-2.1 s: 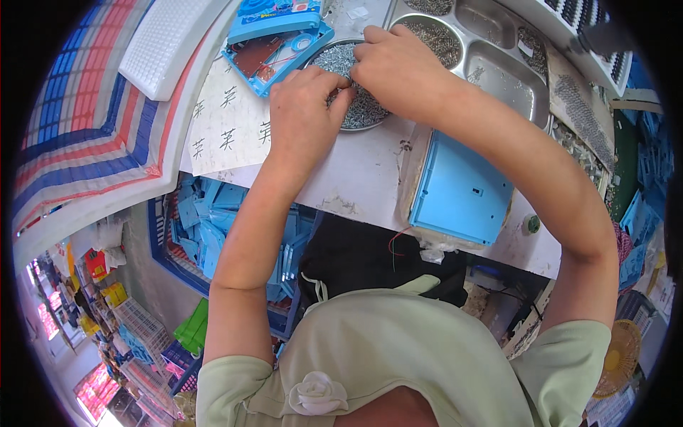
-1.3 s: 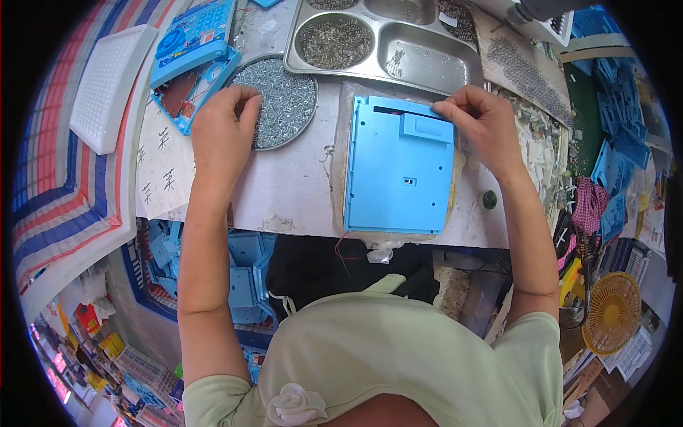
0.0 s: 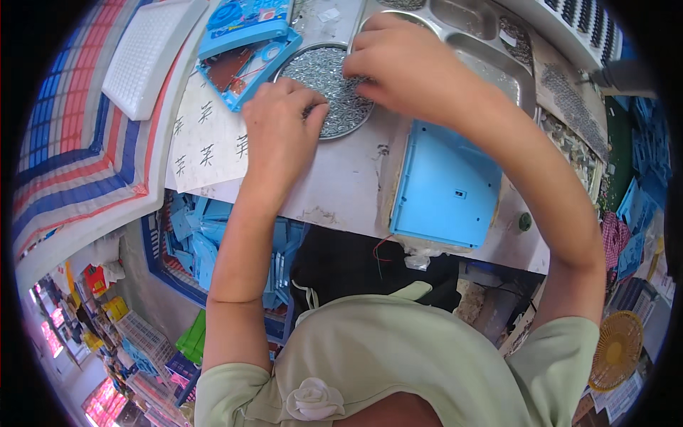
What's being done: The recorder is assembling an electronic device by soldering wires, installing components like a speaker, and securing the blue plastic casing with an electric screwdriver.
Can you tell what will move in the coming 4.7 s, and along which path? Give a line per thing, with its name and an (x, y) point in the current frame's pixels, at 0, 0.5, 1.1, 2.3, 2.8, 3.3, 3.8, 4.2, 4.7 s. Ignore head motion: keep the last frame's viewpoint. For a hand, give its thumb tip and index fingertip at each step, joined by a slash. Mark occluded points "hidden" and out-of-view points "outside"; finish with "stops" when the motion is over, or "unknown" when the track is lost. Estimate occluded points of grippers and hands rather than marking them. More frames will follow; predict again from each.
gray electric screwdriver: (630, 77) (630, 77) hidden (606, 69) (610, 241) (598, 230) (586, 316) (570, 323) (557, 326)
left hand: (320, 108)/(317, 100) (329, 105)/(330, 96) (454, 219)/(474, 212) (438, 194)/(441, 188) (446, 201)/(455, 192) (343, 102)/(338, 92) (368, 123)/(368, 118) (432, 202)/(429, 197) (439, 204)/(445, 196)
right hand: (380, 83)/(377, 71) (368, 64)/(372, 53) (502, 188)/(507, 181) unknown

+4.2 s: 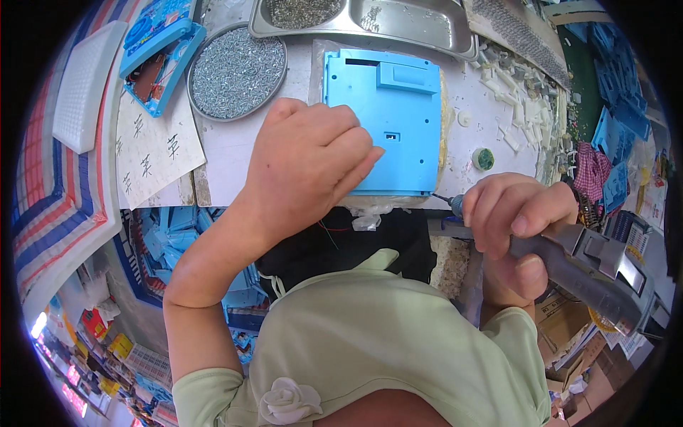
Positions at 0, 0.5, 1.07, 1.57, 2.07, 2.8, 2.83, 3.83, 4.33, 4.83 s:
gray electric screwdriver: (560, 262) (544, 267) (591, 219) (602, 112) (562, 50) (589, 75) (591, 80) (619, 162) (584, 89) (530, 14)
left hand: (361, 153)/(354, 147) (373, 155)/(377, 144) (372, 158)/(378, 143) (377, 162)/(373, 153) (380, 161)/(379, 146) (381, 149)/(386, 135) (382, 146)/(388, 130) (429, 125)/(435, 108) (406, 156)/(411, 145) (406, 151)/(405, 142)
right hand: (519, 285)/(526, 224) (473, 267)/(494, 238) (524, 216)/(531, 179) (568, 71)/(556, 66) (476, 15)/(477, 18) (567, 51)/(529, 2) (577, 58)/(540, 6) (645, 185)/(631, 118) (558, 48)/(522, 9) (403, 23)/(431, 18)

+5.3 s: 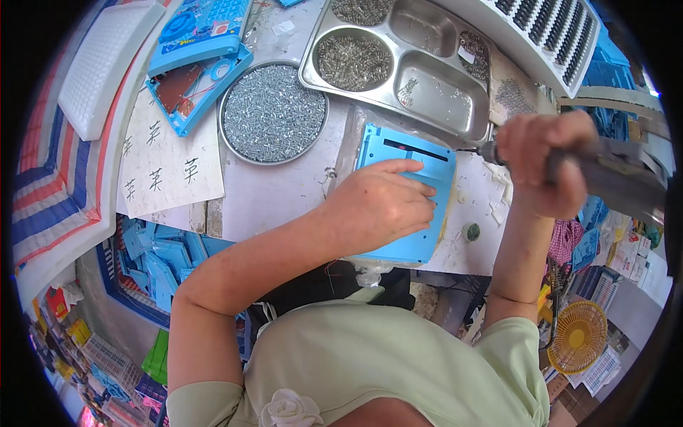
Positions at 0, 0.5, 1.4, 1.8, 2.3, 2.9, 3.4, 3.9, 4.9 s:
gray electric screwdriver: (592, 173) (583, 245) (501, 112) (419, 19) (601, 223) (571, 292) (568, 288) (574, 190) (499, 171)
left hand: (423, 225)/(424, 217) (404, 194)/(409, 179) (382, 217)/(387, 209) (380, 211)/(383, 203) (396, 218)/(399, 205) (414, 227)/(419, 216) (413, 231)/(417, 219) (387, 219)/(379, 220) (388, 223)/(380, 225)
right hand: (570, 176)/(554, 133) (582, 289)/(583, 236) (461, 113)/(436, 86) (325, 73)/(345, 72) (626, 262)/(626, 204) (559, 333)/(566, 285) (562, 323)/(562, 275) (541, 165)/(534, 146) (391, 154)/(407, 138)

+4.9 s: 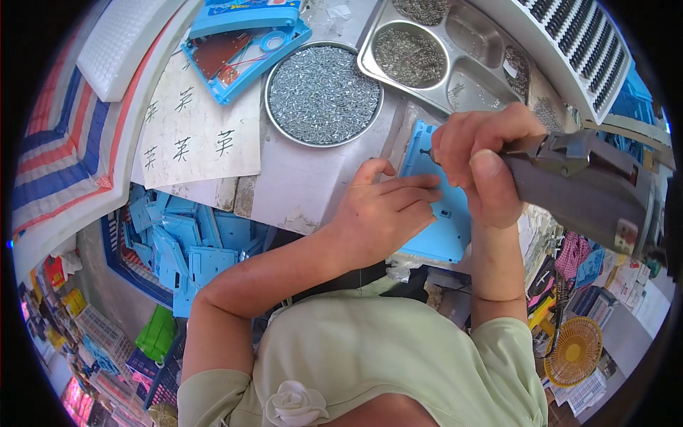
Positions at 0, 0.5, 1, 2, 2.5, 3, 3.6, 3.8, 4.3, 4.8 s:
closed blue plastic casing: (440, 197) (440, 197) (440, 197) (440, 197) (440, 197) (440, 197) (440, 197) (434, 192) (170, 265) hidden
gray electric screwdriver: (555, 184) (568, 283) (558, 284) (534, 323) (502, 323) (583, 310) (556, 288) (572, 296) (608, 258) (626, 230)
blue casing half with circuit board and wires: (248, 14) (248, 14) (248, 14) (248, 14) (248, 14) (248, 14) (248, 14) (248, 14) (248, 14) outside
left hand: (425, 217)/(419, 218) (410, 207)/(417, 200) (388, 192)/(391, 172) (385, 229)/(389, 225) (348, 209)/(371, 178) (444, 233)/(461, 221) (436, 226)/(451, 206) (453, 166)/(468, 143) (156, 252)/(139, 245) outside
right hand: (469, 153)/(474, 139) (561, 341)/(560, 279) (533, 335)/(528, 270) (492, 368)/(494, 313) (412, 338)/(431, 303) (580, 315)/(589, 283) (540, 282)/(537, 259) (561, 300)/(564, 270) (607, 266)/(604, 236) (607, 251)/(636, 226)

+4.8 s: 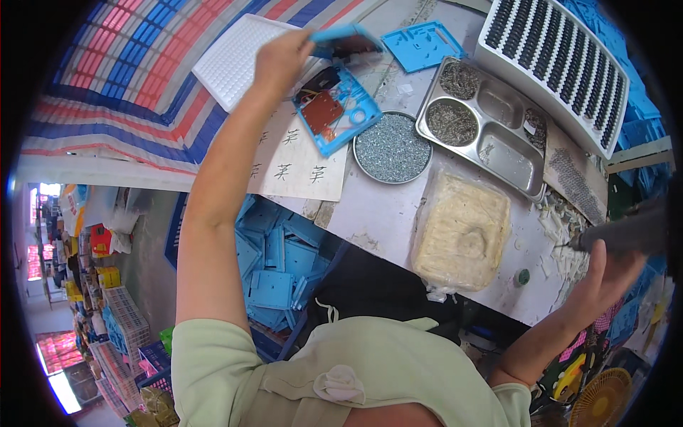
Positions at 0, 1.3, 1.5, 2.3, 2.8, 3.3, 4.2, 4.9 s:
gray electric screwdriver: (632, 235) (578, 142) stops
blue casing half with circuit board and wires: (346, 42) (460, 230) stops
left hand: (312, 48)/(313, 34) (438, 282)/(451, 265) (438, 282)/(453, 263) (451, 309)/(469, 302) (449, 309)/(462, 302) (418, 262)/(419, 257) (413, 277)/(420, 264) (412, 276)/(424, 261)
right hand: (607, 246)/(637, 223) (514, 221)/(517, 201) (517, 210)/(512, 185) (470, 256)/(477, 252) (489, 240)/(493, 239) (454, 287)/(449, 261) (473, 268)/(479, 259) (468, 256)/(475, 254)

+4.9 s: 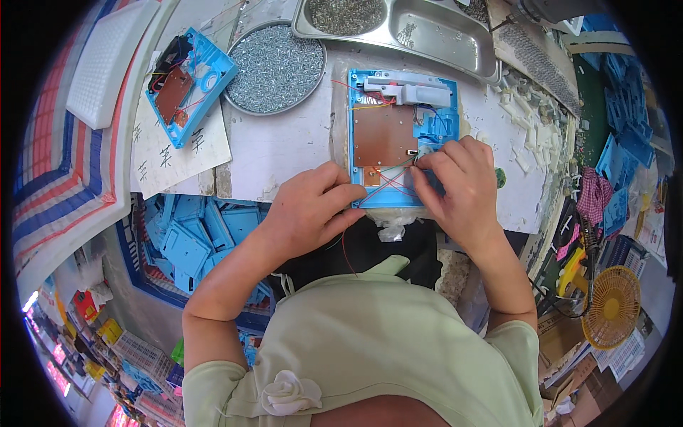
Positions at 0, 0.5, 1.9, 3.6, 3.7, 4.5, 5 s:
left hand: (354, 215)/(361, 194) (355, 215)/(363, 195) (392, 165)/(390, 158) (348, 213)/(335, 208) (346, 223)/(333, 219) (303, 229)/(296, 222) (307, 232)/(303, 226)
right hand: (419, 172)/(428, 168) (414, 175)/(421, 172) (409, 174)/(424, 167) (461, 172)/(472, 166) (465, 171)/(475, 165) outside outside

